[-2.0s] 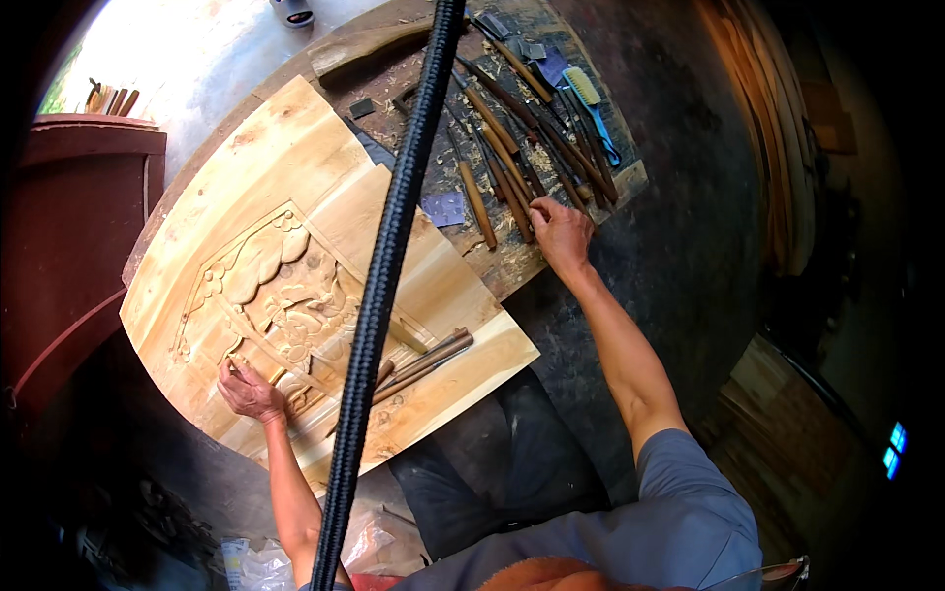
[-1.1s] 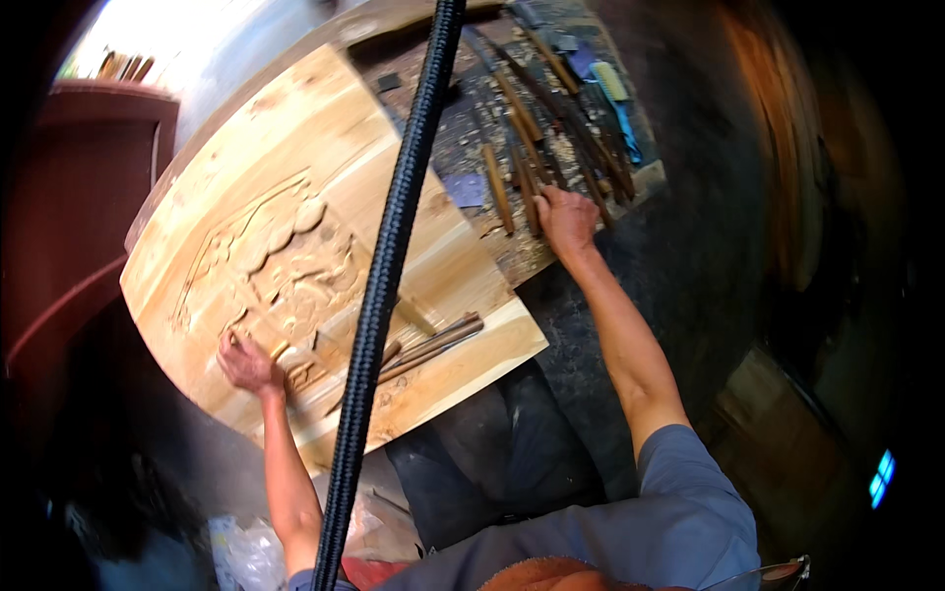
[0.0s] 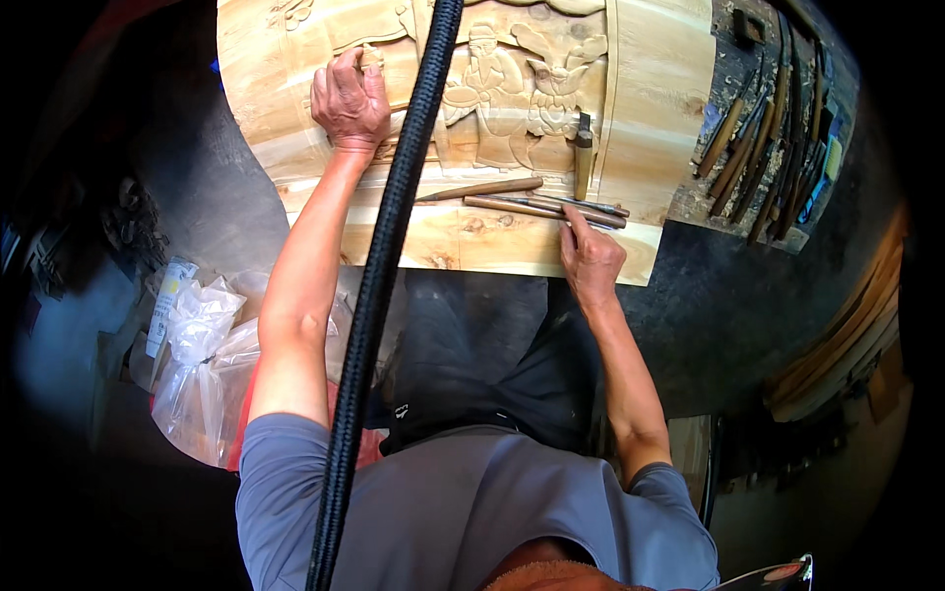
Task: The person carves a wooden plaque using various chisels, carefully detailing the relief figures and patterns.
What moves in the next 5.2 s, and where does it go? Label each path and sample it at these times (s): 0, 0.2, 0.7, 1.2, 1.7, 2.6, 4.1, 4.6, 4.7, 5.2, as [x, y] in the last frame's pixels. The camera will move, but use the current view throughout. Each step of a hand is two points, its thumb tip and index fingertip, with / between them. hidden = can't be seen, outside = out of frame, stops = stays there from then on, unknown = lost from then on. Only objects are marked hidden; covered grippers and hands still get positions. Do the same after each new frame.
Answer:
thin dark-handled carving chisel: [582, 202] [582, 202] [582, 202] [580, 204] [587, 208] [800, 140] [571, 60] [563, 61] stops
left hand: [377, 64]/[362, 50] [379, 65]/[364, 51] [374, 63]/[361, 49] [376, 66]/[362, 52] [381, 62]/[369, 47] [386, 72]/[372, 53] [544, 83]/[545, 42] [542, 76]/[539, 44] stops
right hand: [566, 226]/[568, 208] [561, 226]/[565, 208] [556, 230]/[562, 215] [604, 216]/[606, 217] [608, 216]/[608, 220] [800, 153]/[799, 146] [597, 72]/[573, 49] [590, 74]/[567, 53] stops

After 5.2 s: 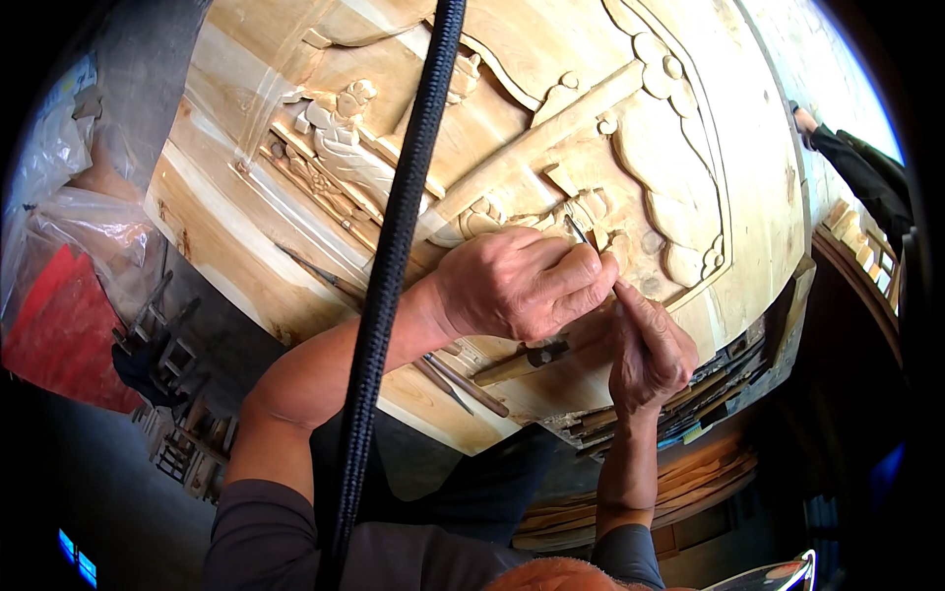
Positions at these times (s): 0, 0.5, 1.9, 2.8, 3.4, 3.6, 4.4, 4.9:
thin dark-handled carving chisel: [608, 276] [611, 276] [606, 277] [606, 281] [600, 278] [600, 267] [600, 300] [594, 295]
left hand: [580, 273]/[615, 254] [582, 271]/[616, 255] [577, 278]/[611, 258] [574, 282]/[607, 262] [572, 282]/[600, 262] [573, 276]/[604, 254] [571, 297]/[608, 272] [573, 289]/[592, 260]
right hand: [616, 301]/[626, 276] [618, 302]/[626, 275] [616, 305]/[623, 279] [610, 312]/[620, 290] [610, 310]/[616, 285] [605, 305]/[615, 280] [602, 352]/[612, 318] [588, 344]/[599, 314]

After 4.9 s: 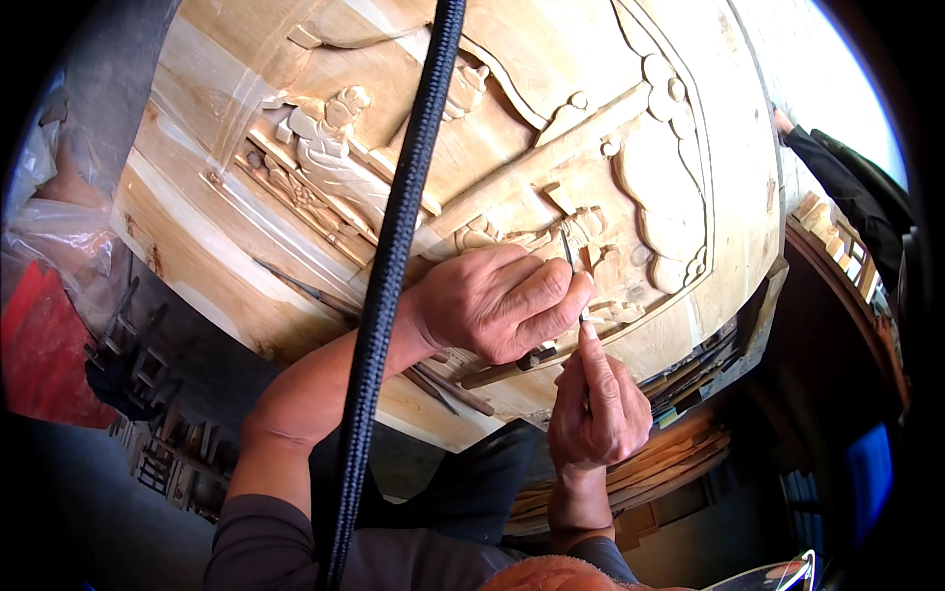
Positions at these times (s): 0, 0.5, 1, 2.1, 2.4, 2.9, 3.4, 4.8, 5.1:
thin dark-handled carving chisel: [582, 306] [580, 304] [580, 304] [582, 302] [574, 305] [574, 304] [574, 294] [606, 273] [607, 268]
left hand: [561, 299]/[581, 273] [560, 298]/[580, 270] [561, 295]/[579, 269] [560, 290]/[579, 267] [561, 296]/[578, 273] [554, 299]/[578, 273] [557, 291]/[582, 262] [583, 283]/[616, 265] [582, 282]/[618, 263]
right hand: [575, 351]/[587, 325] [576, 348]/[588, 320] [577, 349]/[587, 322] [581, 338]/[587, 315] [576, 347]/[581, 321] [578, 345]/[578, 323] [570, 342]/[580, 309] [626, 305]/[632, 286] [632, 298]/[637, 281]

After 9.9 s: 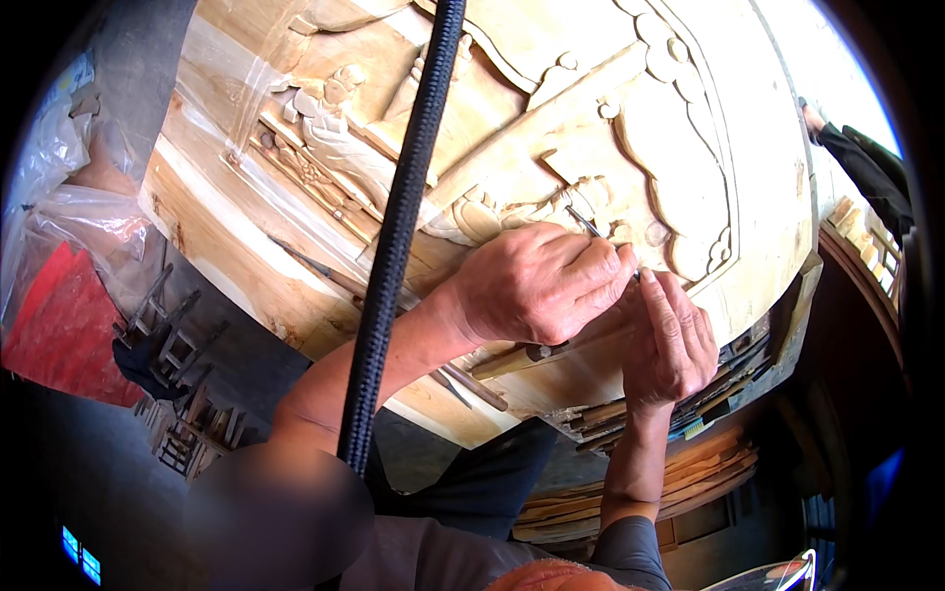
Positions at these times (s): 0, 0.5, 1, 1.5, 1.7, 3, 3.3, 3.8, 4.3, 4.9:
thin dark-handled carving chisel: [625, 260] [621, 262] [618, 262] [616, 264] [618, 265] [612, 269] [612, 272] [619, 285] [668, 299] [632, 285]
left hand: [600, 270]/[629, 248] [600, 272]/[629, 251] [593, 275]/[625, 253] [592, 276]/[624, 255] [592, 278]/[624, 257] [585, 284]/[623, 262] [585, 285]/[625, 263] [584, 288]/[623, 265] [584, 286]/[624, 265] [606, 287]/[642, 265]
right hand: [649, 288]/[650, 273] [644, 288]/[649, 273] [645, 294]/[644, 276] [640, 298]/[639, 279] [640, 297]/[640, 280] [635, 297]/[639, 282] [633, 300]/[638, 285] [639, 303]/[644, 288] [675, 320]/[681, 306] [658, 312]/[656, 294]

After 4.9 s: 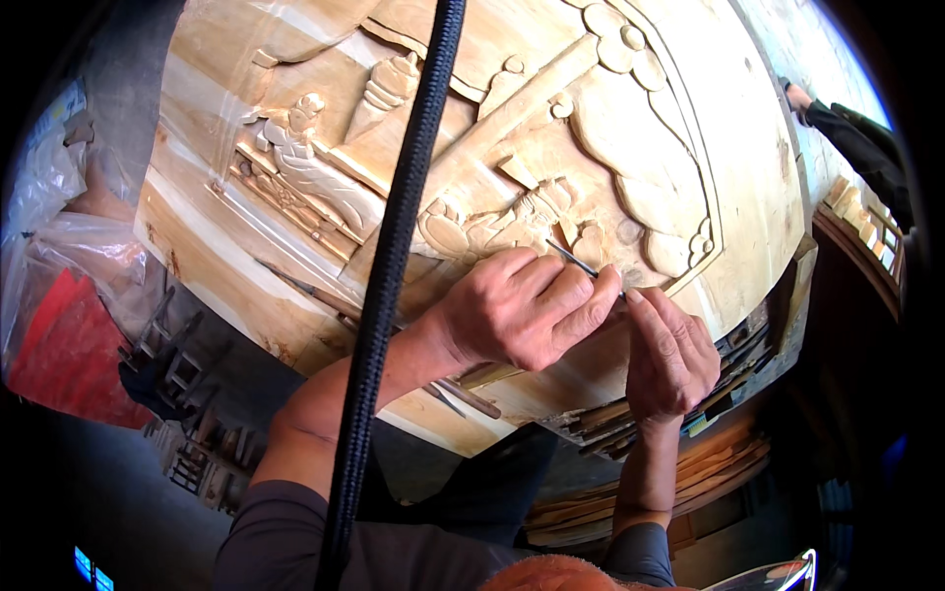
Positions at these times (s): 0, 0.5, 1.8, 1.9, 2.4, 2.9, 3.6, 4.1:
left hand: [583, 289]/[617, 265] [586, 279]/[613, 258] [590, 275]/[608, 257] [591, 275]/[609, 258] [594, 274]/[607, 261] [596, 274]/[610, 262] [593, 288]/[610, 269] [591, 283]/[611, 265]

